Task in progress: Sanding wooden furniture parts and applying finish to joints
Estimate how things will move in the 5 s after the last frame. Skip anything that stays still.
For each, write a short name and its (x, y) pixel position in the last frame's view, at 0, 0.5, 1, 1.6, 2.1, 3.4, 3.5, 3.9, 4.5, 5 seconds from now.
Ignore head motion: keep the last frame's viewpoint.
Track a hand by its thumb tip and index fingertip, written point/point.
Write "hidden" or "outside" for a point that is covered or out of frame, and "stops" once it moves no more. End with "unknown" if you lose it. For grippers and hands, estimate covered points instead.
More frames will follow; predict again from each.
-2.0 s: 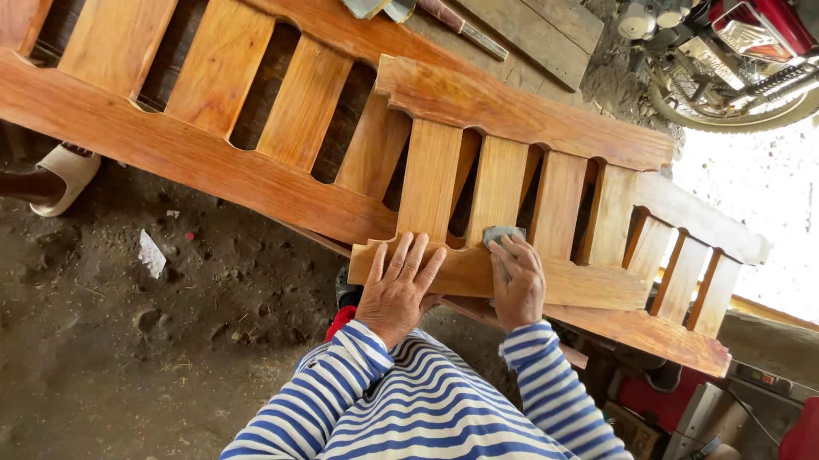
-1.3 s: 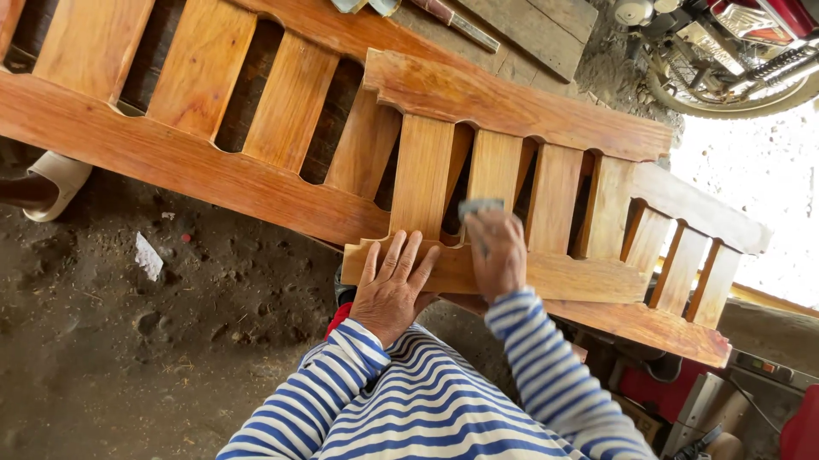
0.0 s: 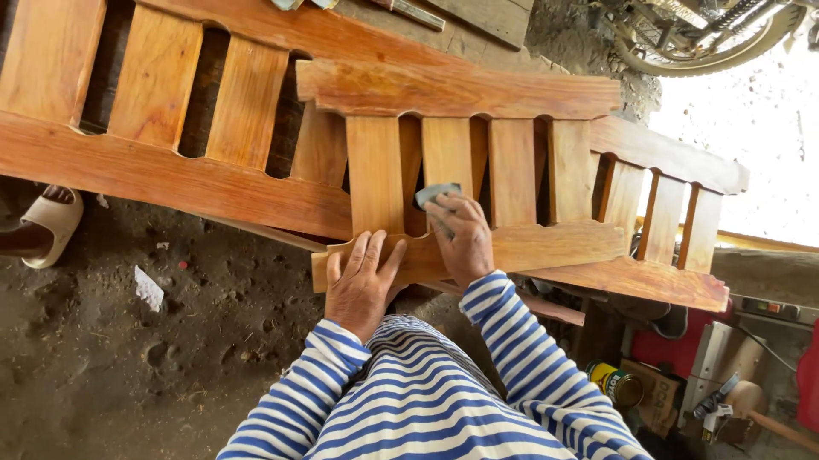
folded grey sandpaper: (438, 197) (487, 237) (485, 150) (477, 143) (473, 173) (495, 162) (496, 151) (476, 214) (474, 222) (437, 213)
short four-slat wooden panel: (467, 171) (449, 187) (446, 186) (446, 180) (450, 183) (449, 183) (450, 183) (452, 183) (450, 180) (452, 173)
left hand: (399, 284)/(401, 246) (383, 300)/(367, 253) (386, 181)/(375, 139) (369, 172)/(370, 131) (371, 171)/(375, 132) (374, 171)/(379, 131) (374, 171)/(380, 133) (377, 170)/(383, 132) (375, 168)/(381, 126) (383, 152)/(373, 113)
right hand: (428, 215)/(427, 204) (485, 250)/(483, 241) (476, 167)/(480, 143) (476, 159)/(474, 143) (475, 186)/(469, 171) (494, 182)/(494, 166) (493, 170)/(494, 151) (471, 234)/(471, 215) (473, 240)/(470, 225) (437, 234)/(433, 212)

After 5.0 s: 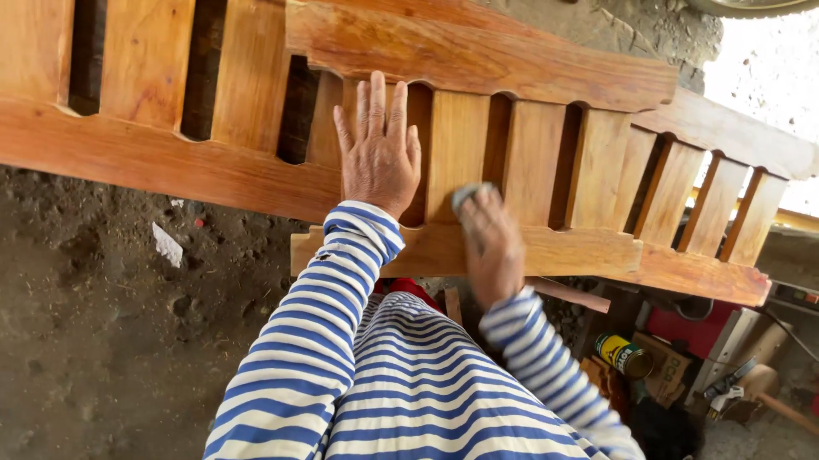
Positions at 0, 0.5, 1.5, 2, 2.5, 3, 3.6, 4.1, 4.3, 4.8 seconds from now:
folded grey sandpaper: (470, 201) (460, 138) (445, 149) (476, 208) (533, 170) (525, 217) (528, 175) (522, 225) (520, 229) (484, 180)
short four-slat wooden panel: (491, 158) (493, 155) (494, 156) (496, 155) (498, 159) (496, 157) (497, 150) (523, 159) stops
left hand: (413, 130)/(402, 83) (418, 126)/(402, 80) (426, 123)/(405, 80) (430, 125)/(410, 82) (430, 125)/(411, 84) (430, 123)/(410, 83) (431, 124)/(414, 82) (494, 200)/(483, 161) (522, 224)/(512, 188) (484, 190)/(487, 180)
right hand: (468, 224)/(466, 200) (463, 167)/(455, 139) (446, 175)/(434, 154) (474, 230)/(468, 213) (523, 196)/(525, 170) (509, 242)/(514, 214) (517, 193)/(518, 170) (547, 227)/(534, 212) (532, 227)/(528, 223) (537, 226)/(540, 223)

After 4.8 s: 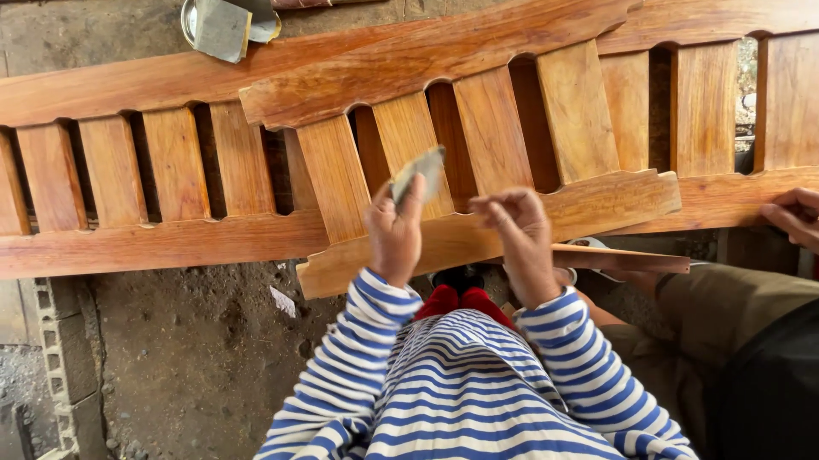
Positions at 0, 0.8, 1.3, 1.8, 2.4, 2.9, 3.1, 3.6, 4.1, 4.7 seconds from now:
folded grey sandpaper: (417, 176) (410, 138) (409, 135) (404, 138) (408, 168) (414, 223) (348, 225) (327, 128) (352, 208) (335, 162)
left hand: (419, 186)/(422, 175) (435, 158)/(431, 132) (425, 155)/(430, 127) (418, 161)/(424, 132) (422, 191)/(428, 161) (431, 238)/(435, 213) (363, 242)/(362, 213) (351, 142)/(342, 120) (367, 227)/(376, 203) (352, 187)/(371, 171)
right hand: (490, 203)/(493, 199) (524, 178)/(536, 156) (523, 179)/(533, 154) (524, 178)/(533, 153) (522, 179)/(532, 152) (522, 180)/(534, 145) (490, 178)/(528, 124) (473, 179)/(501, 120) (470, 177)/(489, 123) (475, 174)/(493, 124)

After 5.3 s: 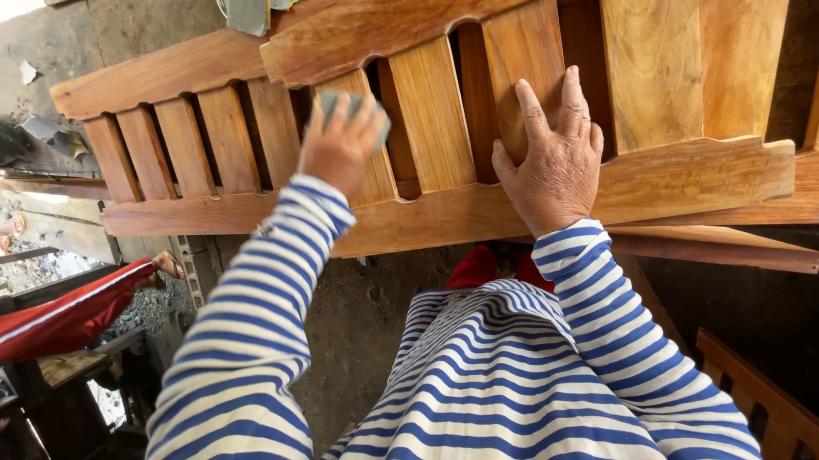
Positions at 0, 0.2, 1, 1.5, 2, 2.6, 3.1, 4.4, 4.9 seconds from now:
folded grey sandpaper: (353, 115) (376, 199) (338, 105) (318, 104) (455, 146) (604, 52) (594, 100) (588, 67) (592, 160)
short four-slat wooden panel: (482, 102) (481, 103) (473, 101) (444, 118) (453, 119) (468, 121) (487, 119) (499, 131) (500, 134)
left hand: (353, 141)/(383, 108) (369, 217)/(396, 195) (357, 127)/(356, 91) (347, 120)/(339, 93) (456, 164)/(463, 144) (633, 86)/(642, 45) (612, 132)/(630, 100) (605, 100)/(626, 64) (606, 188)/(625, 159)
right hand: (500, 145)/(521, 84) (497, 143)/(520, 83) (493, 143)/(518, 90) (468, 179)/(493, 135) (660, 184)/(689, 171) (671, 181)/(688, 197) (688, 168)/(696, 192) (704, 173)/(701, 191) (702, 175)/(699, 189)

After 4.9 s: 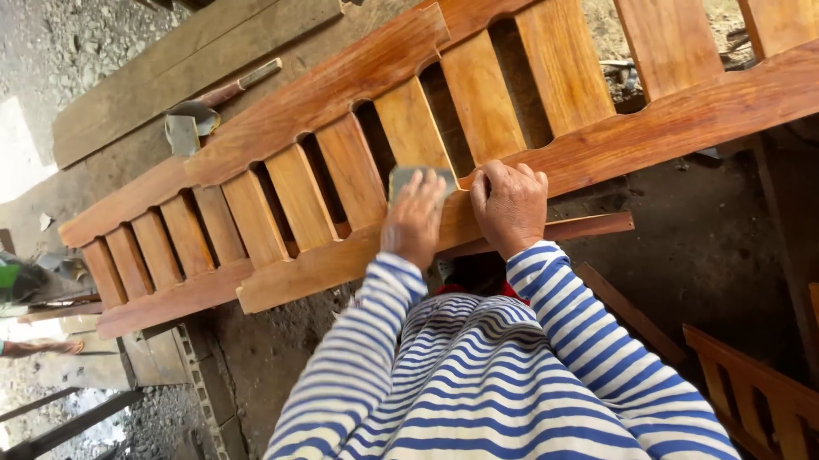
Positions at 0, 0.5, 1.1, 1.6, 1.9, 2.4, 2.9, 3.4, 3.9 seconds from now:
folded grey sandpaper: (421, 184) (427, 202) (422, 203) (406, 144) (423, 155) (428, 192) (427, 205) (410, 146) (401, 109)
left hand: (441, 202)/(443, 178) (450, 221)/(448, 193) (446, 222)/(444, 195) (426, 161)/(424, 137) (441, 174)/(446, 152) (447, 208)/(446, 185) (446, 226)/(446, 200) (429, 162)/(429, 137) (422, 124)/(418, 104)

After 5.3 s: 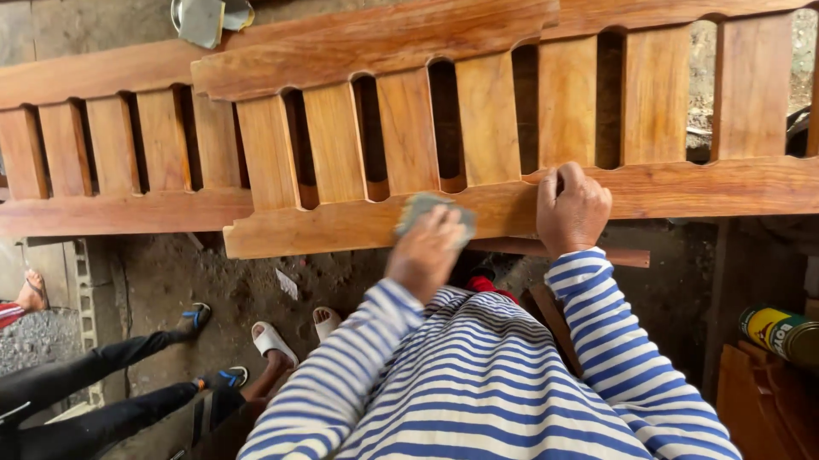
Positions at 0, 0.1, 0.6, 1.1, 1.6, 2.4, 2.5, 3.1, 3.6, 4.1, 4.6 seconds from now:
folded grey sandpaper: (435, 216) (480, 211) (269, 238) (352, 220) (420, 219) (389, 227) (388, 231) (366, 221) (471, 214) (550, 200) (489, 218)
short four-slat wooden panel: (375, 132) (372, 132) (375, 131) (381, 132) (376, 133) (369, 135) (356, 138) (356, 138) (364, 131) (371, 133) (373, 130)
left hand: (454, 244)/(463, 228) (504, 240)/(509, 226) (291, 248)/(288, 236) (370, 241)/(376, 226) (439, 249)/(448, 229) (409, 260)/(416, 238) (402, 257)/(414, 235) (336, 213)/(352, 207) (332, 260)/(310, 206) (329, 249)/(316, 202) (330, 248)/(319, 201)
right hand: (551, 171)/(557, 183) (549, 170)/(557, 181) (557, 173)/(561, 191) (565, 175)/(569, 197) (565, 173)/(567, 195) (568, 175)/(572, 189) (557, 183)/(564, 180) (375, 224)/(370, 216) (461, 229)/(456, 198) (537, 215)/(540, 200) (479, 222)/(475, 211)

